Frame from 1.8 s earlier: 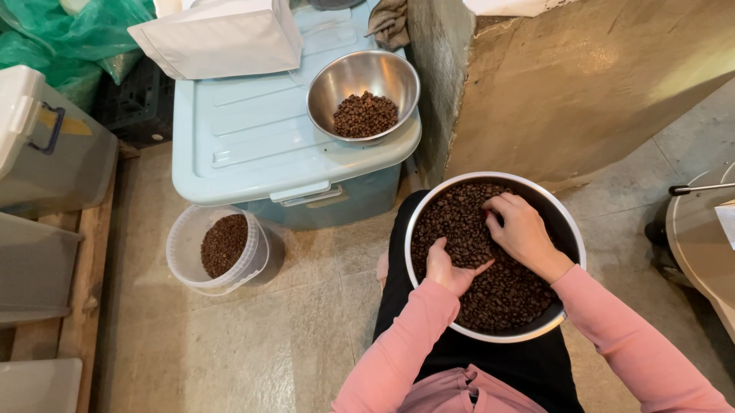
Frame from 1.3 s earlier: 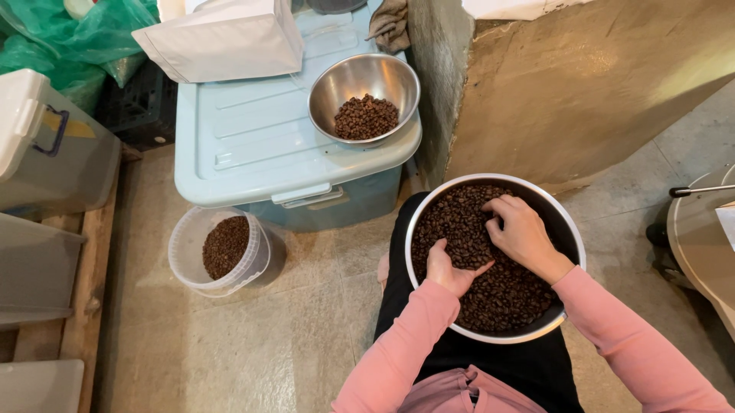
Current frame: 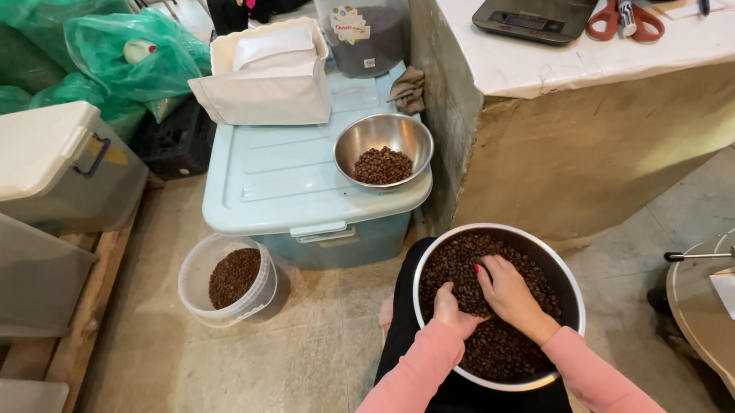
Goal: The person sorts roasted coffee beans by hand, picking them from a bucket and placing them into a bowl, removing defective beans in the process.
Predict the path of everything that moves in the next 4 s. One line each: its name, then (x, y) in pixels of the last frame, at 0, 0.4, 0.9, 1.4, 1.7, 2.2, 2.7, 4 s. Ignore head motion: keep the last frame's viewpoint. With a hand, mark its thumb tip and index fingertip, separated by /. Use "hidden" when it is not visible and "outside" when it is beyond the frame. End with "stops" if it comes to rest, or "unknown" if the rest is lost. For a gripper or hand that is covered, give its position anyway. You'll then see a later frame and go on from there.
left hand: (452, 273)/(466, 281) (450, 273)/(467, 280) (448, 271)/(467, 276) (449, 270)/(468, 275) (450, 278)/(470, 268) (447, 274)/(467, 278) (449, 258)/(469, 258) (440, 265)/(456, 269)
right hand: (479, 267)/(477, 263) (477, 268)/(475, 263) (476, 264)/(475, 259) (476, 265)/(474, 260) (477, 268)/(475, 263) (476, 268)/(472, 268) (500, 258)/(488, 248) (487, 271)/(479, 265)

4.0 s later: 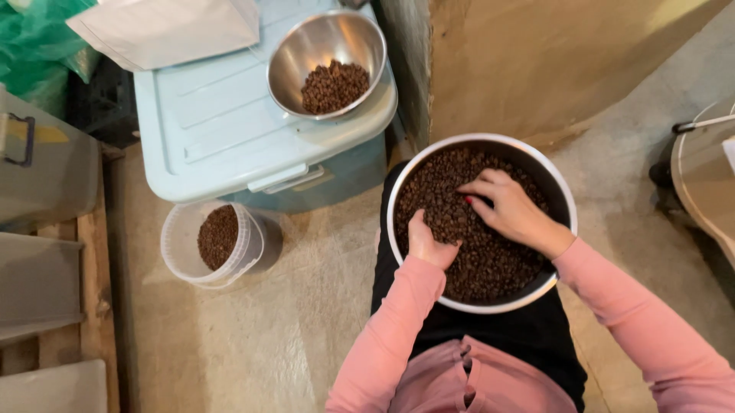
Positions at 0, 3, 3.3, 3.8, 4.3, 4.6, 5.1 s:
handful of roasted coffee beans: hidden hidden hidden (473, 214) (461, 218) (455, 219) (444, 221)
left hand: (423, 200)/(442, 199) (470, 232)/(472, 211) (472, 272)/(448, 206) (482, 237)/(444, 204) (440, 206)/(446, 202) (432, 202)/(442, 200) (432, 197)/(444, 201)
right hand: (474, 198)/(464, 193) (541, 242)/(545, 218) (537, 268)/(518, 214) (476, 254)/(490, 202) (476, 239)/(472, 202) (463, 233)/(489, 187) (473, 218)/(467, 203)

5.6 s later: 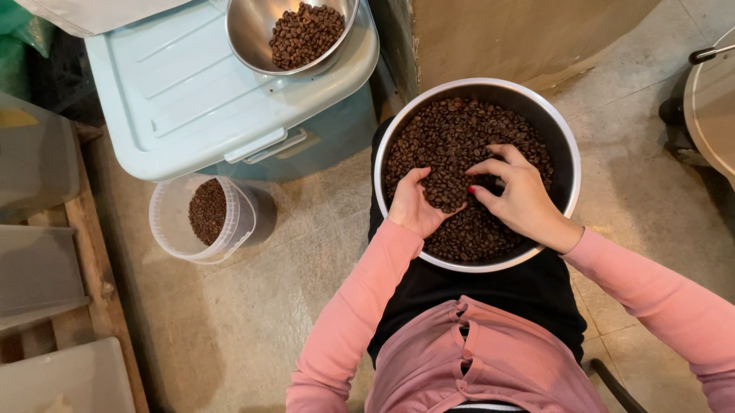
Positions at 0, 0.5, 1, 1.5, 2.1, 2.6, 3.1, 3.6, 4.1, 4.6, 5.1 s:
left hand: (428, 166)/(442, 169) (425, 163)/(441, 166) (426, 166)/(438, 170) (428, 154)/(422, 173) (427, 157)/(420, 175) (429, 155)/(421, 174) (426, 158)/(420, 175) (426, 159)/(421, 174) (426, 156)/(420, 175) (425, 164)/(424, 176) (430, 159)/(437, 166)
right hand: (476, 186)/(470, 172) (482, 171)/(476, 162) (464, 170)/(460, 161) (487, 205)/(490, 201) (519, 154)/(506, 141) (520, 156)/(504, 141) (501, 189)/(495, 182) (496, 194)/(489, 186) (487, 209)/(482, 201) (511, 171)/(510, 154) (486, 185)/(474, 161)

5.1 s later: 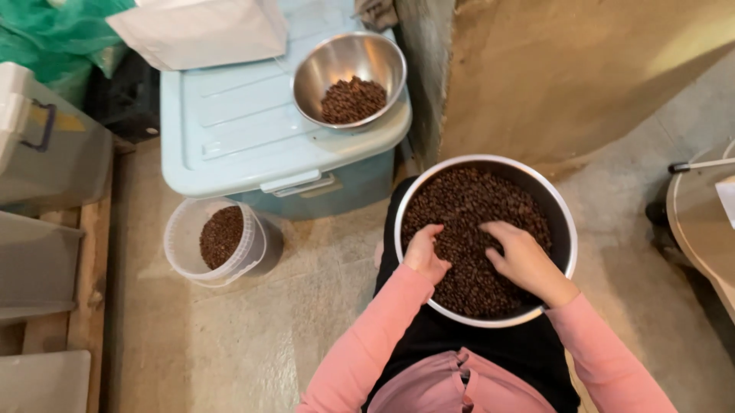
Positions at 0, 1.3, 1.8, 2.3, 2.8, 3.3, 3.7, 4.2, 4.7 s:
left hand: (442, 218)/(446, 226) (447, 227)/(451, 227) (466, 241)/(453, 212) (463, 217)/(442, 214) (445, 205)/(452, 219) (435, 211)/(450, 217) (439, 211)/(450, 216) (439, 213)/(452, 215) (441, 214)/(461, 210)
right hand: (490, 248)/(480, 225) (489, 247)/(478, 241) (512, 224)/(527, 202) (469, 218)/(484, 209) (475, 206)/(483, 204) (493, 196)/(492, 202) (498, 207)/(479, 201) (493, 210)/(476, 199) (490, 219)/(473, 207)

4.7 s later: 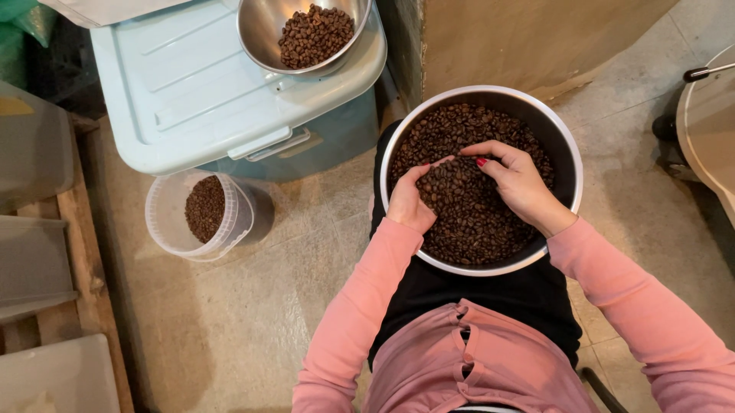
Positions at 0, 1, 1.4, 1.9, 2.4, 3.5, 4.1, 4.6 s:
handful of roasted coffee beans: (452, 184) (441, 185) (437, 175) hidden hidden hidden hidden hidden
defective coffee bean: hidden hidden hidden hidden hidden (460, 168) (420, 169) hidden
left hand: (428, 162)/(450, 155) (429, 160)/(446, 159) (425, 156)/(446, 144) (420, 182)/(422, 160) (421, 181)/(418, 161) (390, 162)/(414, 152) (410, 152)/(422, 144) outside
right hand: (481, 163)/(462, 151) (462, 174)/(457, 164) (500, 159)/(499, 154) (513, 207)/(497, 199) (502, 212)/(495, 210) (469, 172)/(461, 164) (467, 148)/(453, 135) (496, 129)/(489, 114)

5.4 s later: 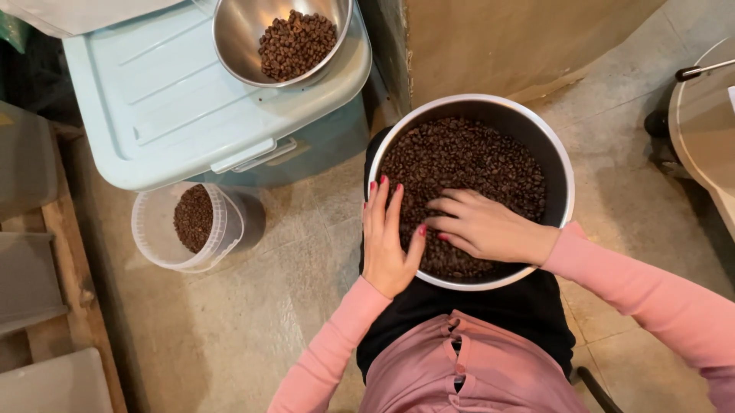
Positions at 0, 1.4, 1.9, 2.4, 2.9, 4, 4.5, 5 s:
defective coffee bean: hidden (417, 180) (337, 99) hidden hidden hidden hidden hidden
left hand: (423, 226)/(401, 183) (391, 233)/(376, 196) (394, 234)/(380, 198) (394, 240)/(381, 202) (394, 238)/(382, 202) (436, 262)/(395, 215) (435, 228)/(414, 171) (438, 220)/(427, 167)
right hand: (442, 229)/(431, 219) (423, 181)/(419, 180) (340, 103)/(343, 101) (368, 157)/(355, 144) (435, 145)/(434, 135) (416, 203)/(430, 200) (447, 172)/(437, 186) (459, 168)/(446, 181)

